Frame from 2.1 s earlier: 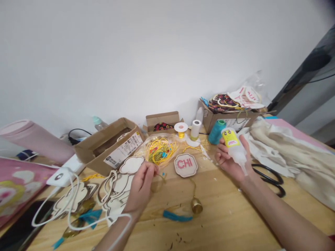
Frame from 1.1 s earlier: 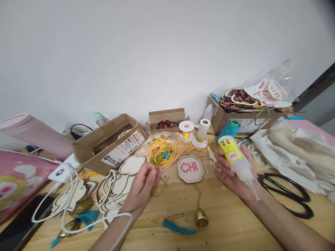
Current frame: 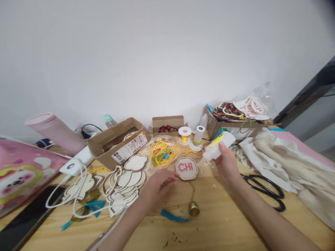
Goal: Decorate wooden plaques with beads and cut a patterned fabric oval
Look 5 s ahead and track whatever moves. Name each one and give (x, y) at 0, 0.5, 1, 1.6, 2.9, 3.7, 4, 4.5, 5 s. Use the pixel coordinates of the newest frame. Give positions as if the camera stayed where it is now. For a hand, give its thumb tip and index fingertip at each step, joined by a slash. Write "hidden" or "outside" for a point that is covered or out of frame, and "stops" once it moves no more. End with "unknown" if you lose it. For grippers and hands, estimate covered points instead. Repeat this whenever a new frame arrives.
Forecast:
white glue bottle with yellow label: (219, 146) (200, 144) (199, 146) (198, 147) (220, 141) (219, 141) (219, 141) (220, 142) (216, 145)
left hand: (174, 180)/(178, 182) (184, 188)/(184, 193) (183, 188)/(184, 193) (184, 189)/(186, 189) (187, 160)/(189, 163) (186, 165)/(188, 164) (185, 167)/(188, 165) (168, 144)/(168, 140) (170, 147)/(172, 150)
right hand: (218, 140)/(213, 143) (189, 148)/(194, 146) (188, 149)/(193, 147) (187, 151)/(193, 149) (214, 138)/(215, 138) (214, 138)/(215, 138) (214, 138)/(215, 138) (216, 139)/(216, 139) (211, 140)/(212, 140)

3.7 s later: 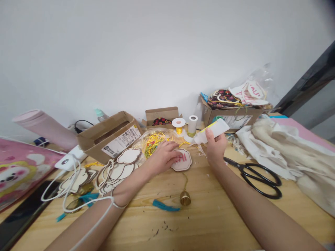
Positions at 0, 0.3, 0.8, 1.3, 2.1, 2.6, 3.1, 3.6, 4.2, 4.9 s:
white glue bottle with yellow label: (211, 131) (212, 131) (213, 132) (209, 134) (208, 134) (207, 134) (207, 135) (207, 134) (207, 135) (200, 138)
left hand: (178, 158)/(182, 156) (178, 159)/(182, 157) (158, 135)/(159, 132) (163, 140)/(166, 143) (160, 137)/(164, 135) (163, 142)/(165, 144) (165, 140)/(166, 142) (163, 139)/(165, 140) (160, 136)/(164, 137) (174, 170)/(176, 168)
right hand: (205, 127)/(208, 128) (206, 127)/(209, 128) (208, 128)/(209, 129) (203, 130)/(205, 130) (202, 130)/(204, 131) (201, 130)/(203, 131) (201, 131)/(203, 131) (202, 131)/(203, 131) (201, 131)/(204, 131) (190, 138)/(195, 137)

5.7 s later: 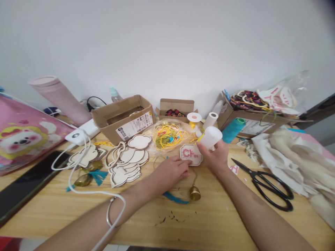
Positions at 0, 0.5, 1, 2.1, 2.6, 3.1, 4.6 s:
white glue bottle with yellow label: (209, 139) (210, 139) (208, 139) (232, 133) (230, 134) (230, 134) (242, 139)
left hand: (189, 173)/(189, 170) (189, 173)/(187, 171) (188, 173)/(189, 168) (195, 150)/(196, 153) (189, 165)/(193, 157) (189, 162)/(193, 154) (190, 166)/(193, 155)
right hand: (196, 141)/(203, 139) (198, 141)/(203, 138) (197, 141)/(203, 140) (227, 127)/(226, 130) (227, 128)/(227, 132) (226, 129)/(225, 130) (246, 131)/(237, 134)

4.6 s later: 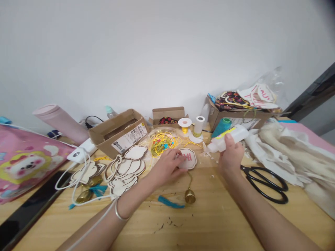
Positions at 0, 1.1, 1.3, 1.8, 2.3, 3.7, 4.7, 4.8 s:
white glue bottle with yellow label: (227, 139) (229, 138) (229, 138) (229, 138) (226, 139) (227, 139) (216, 141) (216, 141)
left hand: (185, 170)/(187, 160) (186, 173)/(189, 160) (187, 173)/(188, 161) (177, 154)/(178, 149) (170, 139)/(171, 143) (163, 126)/(162, 134) (162, 159)/(163, 164) (162, 159)/(161, 167)
right hand: (227, 131)/(223, 134) (230, 131)/(225, 134) (230, 131)/(225, 133) (231, 131)/(225, 133) (226, 131)/(225, 134) (227, 131)/(223, 133) (214, 135)/(213, 138) (214, 135)/(214, 138)

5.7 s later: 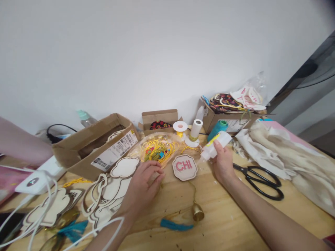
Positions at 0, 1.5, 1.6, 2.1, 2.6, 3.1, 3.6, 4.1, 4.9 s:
left hand: (161, 172)/(162, 174) (168, 167)/(170, 165) (177, 163)/(179, 161) (190, 159)/(191, 160) (188, 159)/(191, 159) (188, 158)/(193, 158) (187, 162)/(189, 161) (190, 161)/(193, 166) (181, 176)/(177, 176)
right hand: (214, 139)/(211, 143) (220, 138)/(214, 143) (220, 139)/(215, 142) (223, 136)/(217, 141) (222, 136)/(216, 140) (223, 136)/(217, 140) (221, 137)/(216, 140) (223, 137)/(218, 140) (218, 140)/(212, 143)

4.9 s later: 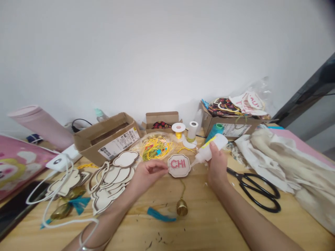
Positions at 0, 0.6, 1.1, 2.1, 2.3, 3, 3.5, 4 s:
right hand: (210, 142)/(206, 145) (207, 143)/(205, 146) (204, 143)/(205, 145) (200, 145)/(204, 146) (203, 143)/(206, 144) (209, 140)/(207, 144) (207, 141)/(206, 145) (203, 142)/(204, 145)

